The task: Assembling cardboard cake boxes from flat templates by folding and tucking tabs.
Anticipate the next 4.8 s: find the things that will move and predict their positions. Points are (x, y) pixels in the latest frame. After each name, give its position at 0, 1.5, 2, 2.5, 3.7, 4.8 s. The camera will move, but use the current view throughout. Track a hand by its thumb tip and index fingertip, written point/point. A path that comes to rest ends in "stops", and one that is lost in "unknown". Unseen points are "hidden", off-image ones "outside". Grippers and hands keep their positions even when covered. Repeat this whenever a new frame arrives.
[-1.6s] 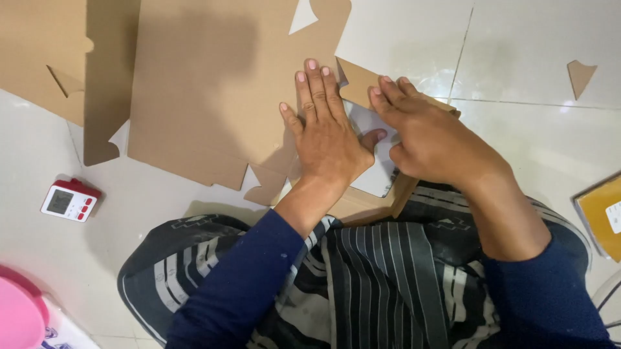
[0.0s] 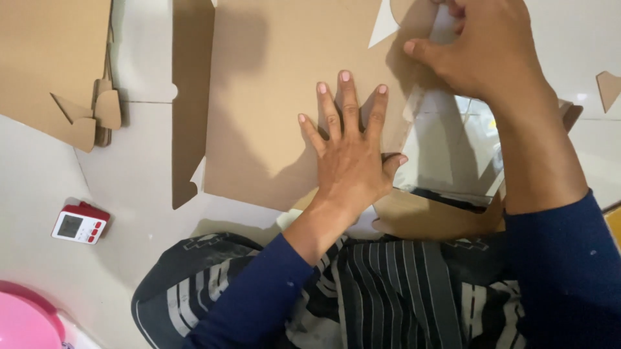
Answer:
brown cardboard cake box with clear window: (335, 107) (359, 108) (372, 107) (382, 113) (388, 142) (367, 43)
left hand: (404, 157)/(381, 87) (227, 98)/(186, 19) (243, 47)/(216, 15) (269, 63)/(237, 33) (349, 101)/(349, 48) (132, 53)/(132, 11)
right hand: (412, 45)/(439, 11) (413, 82)/(439, 69) unknown

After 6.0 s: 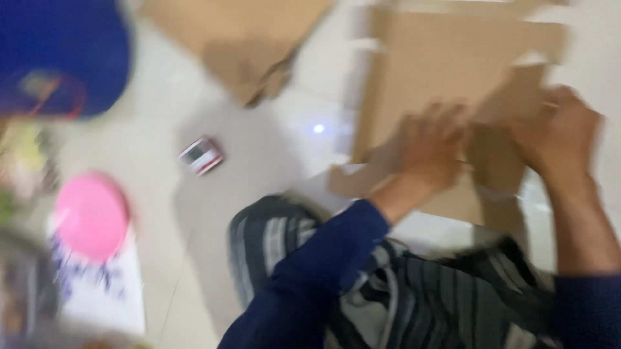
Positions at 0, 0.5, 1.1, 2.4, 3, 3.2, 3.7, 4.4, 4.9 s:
brown cardboard cake box with clear window: (456, 92) (433, 86) (448, 103) (451, 133) (452, 134) (453, 135) (464, 129) (450, 142) (437, 145)
left hand: (470, 167)/(478, 123) (462, 128)/(451, 96) (433, 114)/(433, 84) (456, 152)/(449, 106) (461, 153)/(456, 101) (467, 150)/(454, 99) (470, 150)/(457, 97) (457, 150)/(455, 100) (388, 88)/(361, 67)
right hand: (500, 121)/(536, 103) (445, 132)/(481, 97) (448, 138)/(468, 114) (502, 95)/(493, 98) (518, 80)/(551, 78) (509, 67)/(544, 66) (517, 56)/(526, 14) (466, 67)/(498, 33) (512, 230)/(548, 218)

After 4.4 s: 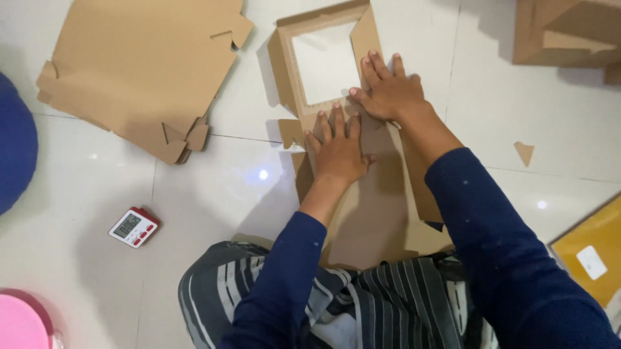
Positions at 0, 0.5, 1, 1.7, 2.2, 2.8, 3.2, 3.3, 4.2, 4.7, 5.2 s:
brown cardboard cake box with clear window: (364, 150) (356, 155) (361, 140) (450, 245) (495, 213) (442, 167) (451, 179) (457, 176) (532, 153) (476, 176) (419, 209)
left hand: (371, 155)/(356, 116) (301, 120)/(272, 109) (282, 153)/(256, 143) (383, 228)/(440, 192) (436, 201)/(505, 176) (419, 218)/(469, 166) (437, 235)/(515, 189) (429, 220)/(518, 190) (473, 222)/(486, 197) (471, 227)/(493, 185) (483, 264)/(474, 206)
right hand: (351, 89)/(366, 59) (437, 207)/(460, 189) (499, 161)/(539, 142) (590, 248)/outside outside (600, 207)/outside outside outside (608, 248)/outside (583, 252)/outside (569, 245)/outside

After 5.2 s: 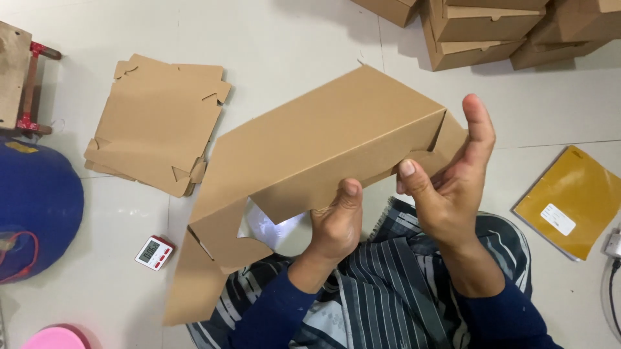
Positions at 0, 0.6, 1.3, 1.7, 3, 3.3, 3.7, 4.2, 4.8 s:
brown cardboard cake box with clear window: (306, 155) (284, 142) (290, 147) (280, 149) (262, 160) (251, 187) (260, 183) (260, 181) (267, 179)
left hand: (352, 183)/(342, 148) (340, 179)/(334, 149) (328, 169)/(311, 143) (327, 168)/(317, 142) (318, 178)/(303, 150) (333, 185)/(304, 163) (332, 191)/(300, 163) (335, 191)/(294, 163) (340, 183)/(310, 153)
right hand: (407, 161)/(473, 103) (388, 167)/(438, 115) (414, 165)/(402, 175) (399, 164)/(391, 180) (373, 179)/(371, 195) (369, 182)/(369, 202) (374, 179)/(376, 204) (366, 188)/(373, 221) (371, 185)/(370, 217)

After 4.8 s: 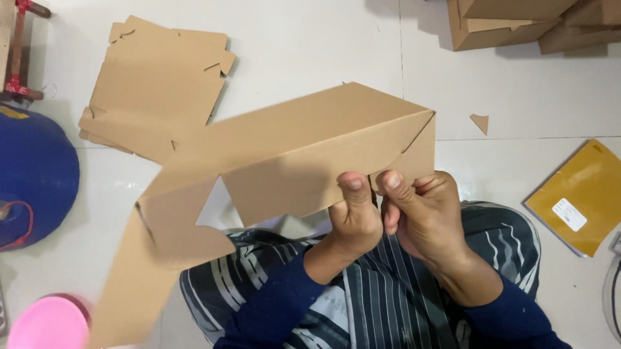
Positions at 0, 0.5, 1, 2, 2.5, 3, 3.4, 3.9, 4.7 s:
brown cardboard cake box with clear window: (277, 160) (291, 151) (311, 143) (306, 125) (365, 117) (381, 163) (382, 165) (381, 147) (372, 150)
left hand: (355, 167)/(323, 133) (354, 155)/(340, 118) (369, 147)/(398, 153) (179, 124)/(200, 99) (395, 161)/(401, 131) (375, 147)/(383, 139) (382, 146)/(395, 119) (395, 171)/(411, 148) (372, 171)/(385, 163)
right hand: (388, 171)/(385, 205) (413, 201)/(464, 149) (406, 194)/(445, 137) (396, 181)/(427, 113) (398, 172)/(410, 134) (457, 152)/(428, 113) (408, 169)/(412, 116) (403, 187)/(411, 112) (409, 181)/(412, 158)

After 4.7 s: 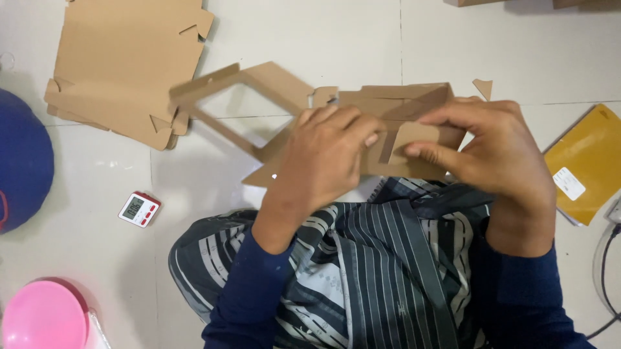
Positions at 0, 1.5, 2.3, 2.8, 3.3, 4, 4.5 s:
brown cardboard cake box with clear window: (369, 121) (378, 137) (383, 76) (390, 90) (388, 83) (377, 103) (422, 124)
left hand: (368, 144)/(382, 135) (397, 149)/(387, 163) (383, 129)/(367, 106) (406, 144)/(386, 137) (378, 129)/(366, 111) (398, 138)/(383, 119) (429, 164)/(420, 138)
right hand: (408, 155)/(413, 130) (409, 138)/(438, 106) (409, 128)/(424, 117) (423, 128)/(429, 130) (400, 137)/(435, 114) (400, 137)/(428, 125) (460, 119)/(461, 61)

